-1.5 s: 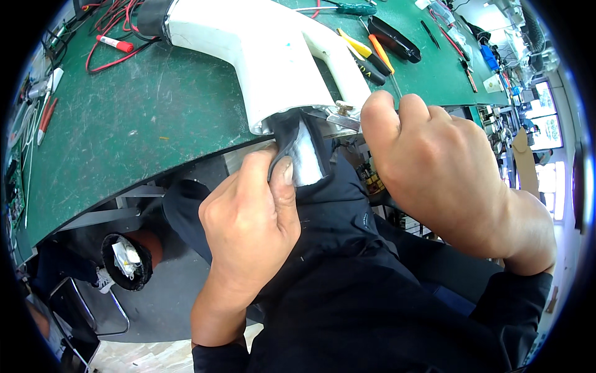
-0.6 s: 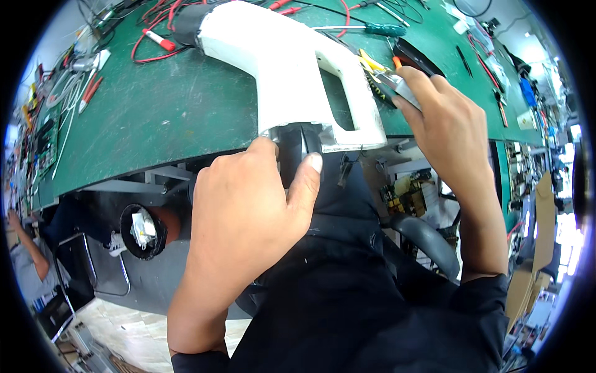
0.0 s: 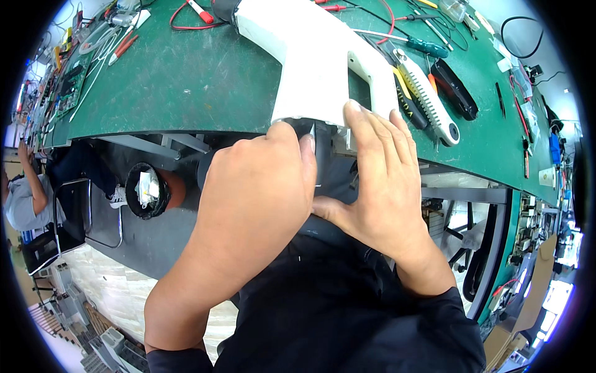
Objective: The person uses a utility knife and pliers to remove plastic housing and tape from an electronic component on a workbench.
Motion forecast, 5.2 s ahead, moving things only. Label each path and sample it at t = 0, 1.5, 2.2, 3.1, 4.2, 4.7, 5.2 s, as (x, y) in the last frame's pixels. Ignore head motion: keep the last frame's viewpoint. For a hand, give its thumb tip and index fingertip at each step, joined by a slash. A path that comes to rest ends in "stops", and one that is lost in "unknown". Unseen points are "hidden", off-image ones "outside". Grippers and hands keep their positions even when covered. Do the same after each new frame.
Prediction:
white charging gun with black cable stub: (312, 51) (321, 60) (316, 61) (317, 61) (319, 65) (315, 63) (314, 62)
white ribbed utility knife: (426, 96) (426, 96) (426, 96) (426, 96) (426, 91) (427, 181) (412, 190)
left hand: (309, 144)/(284, 164) (315, 136)/(275, 161) (297, 133)/(282, 157) (299, 131)/(286, 155) (351, 148)/(354, 170) (341, 150)/(360, 166) (340, 135)/(370, 161)
right hand: (317, 195)/(350, 103) (313, 183)/(353, 83) (300, 196)/(355, 85) (299, 193)/(356, 85) (437, 119)/(450, 101) (483, 238)/(495, 165) (422, 259)/(498, 176)

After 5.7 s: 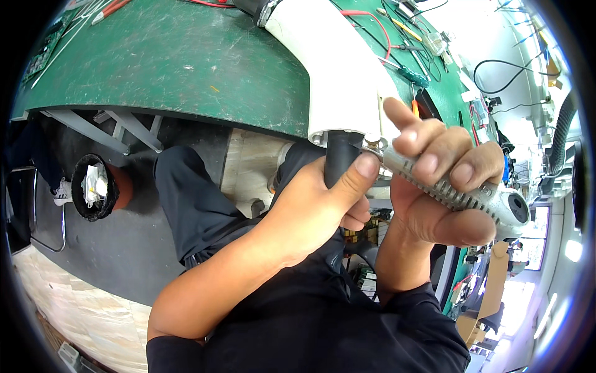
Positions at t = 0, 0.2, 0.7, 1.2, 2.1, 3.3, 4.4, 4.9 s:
white ribbed utility knife: (445, 191) (440, 202) (427, 196) (438, 199) (428, 209) (442, 225) (449, 200) (454, 201)
left hand: (371, 155)/(370, 179) (377, 164)/(374, 182) (384, 169)/(380, 190) (385, 165)/(379, 192) (383, 170)/(380, 186) (381, 170)/(374, 177) (373, 162)/(372, 182) (372, 161)/(370, 183)
right hand: (483, 256)/(462, 176) (476, 267)/(457, 183) (456, 229)/(450, 187) (440, 235)/(439, 190) (405, 251)/(418, 197) (389, 251)/(407, 224) (411, 244)/(424, 212) (416, 248)/(430, 212)

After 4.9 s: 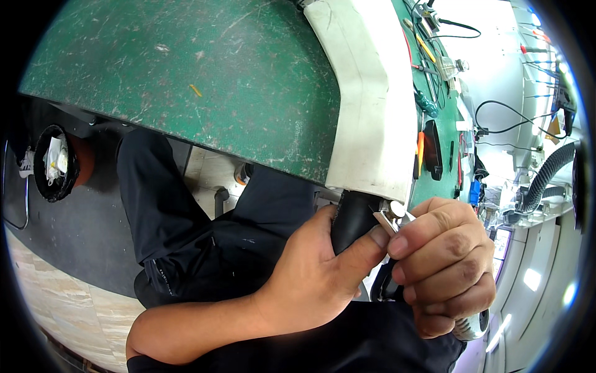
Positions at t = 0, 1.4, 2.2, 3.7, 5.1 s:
white charging gun with black cable stub: (374, 96) (377, 98) (377, 99) (383, 105) (390, 99)
white ribbed utility knife: (468, 325) (445, 347) (453, 338) (489, 256) (426, 112)
left hand: (386, 226)/(369, 234) (383, 218)/(364, 240) (382, 219)/(366, 236) (373, 238)/(322, 197) (337, 223)/(291, 232)
right hand: (415, 336)/(436, 304) (390, 321)/(412, 305) (402, 332)/(424, 307) (474, 291)/(491, 239) (339, 213)/(367, 203)

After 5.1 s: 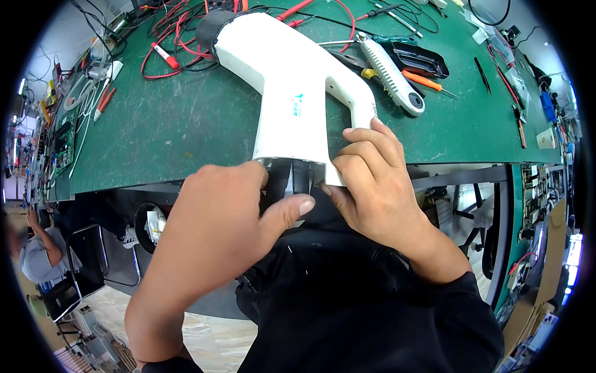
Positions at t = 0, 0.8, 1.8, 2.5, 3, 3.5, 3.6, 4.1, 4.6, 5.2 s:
white charging gun with black cable stub: (291, 82) (291, 82) (286, 85) (301, 80) (303, 79) (327, 82) (328, 83) (332, 85) stops
yellow and black long-nose pliers: (369, 73) (369, 73) (369, 73) (369, 73) (397, 77) (461, 205) (459, 203) (449, 195) (483, 185) (424, 227)
left hand: (283, 195)/(250, 209) (271, 190)/(256, 204) (271, 192)/(257, 197) (295, 184)/(288, 194) (310, 175)/(306, 184) (393, 176)/(370, 173) (401, 173)/(378, 169) (405, 168)/(379, 165) (401, 206)/(389, 198) (376, 265)/(357, 261)
right hand: (331, 188)/(339, 169) (327, 186)/(344, 171) (371, 161)/(379, 133) (398, 82)/(412, 62) (405, 94)/(417, 83) (455, 230)/(449, 222) (458, 233)/(452, 228) (460, 218)/(462, 214) (455, 221)/(446, 214) (425, 259)/(416, 261)

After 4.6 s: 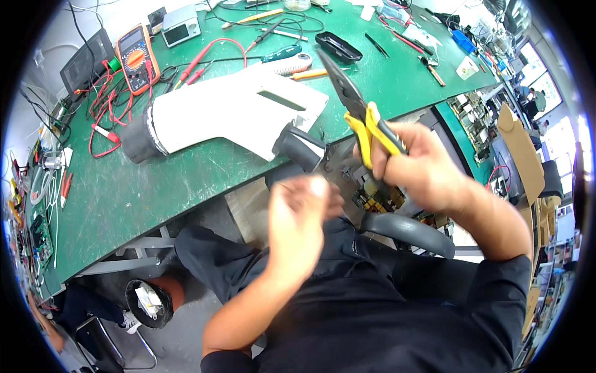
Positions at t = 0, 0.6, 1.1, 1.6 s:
yellow and black long-nose pliers: (363, 121) (350, 185) (362, 167) (361, 150)
left hand: (321, 179)/(318, 181) (334, 242)/(318, 246) (352, 230)/(336, 222) (259, 145)/(243, 120)
right hand: (378, 169)/(368, 168) (374, 216)/(365, 221) (385, 213)/(366, 208) (410, 184)/(397, 176)

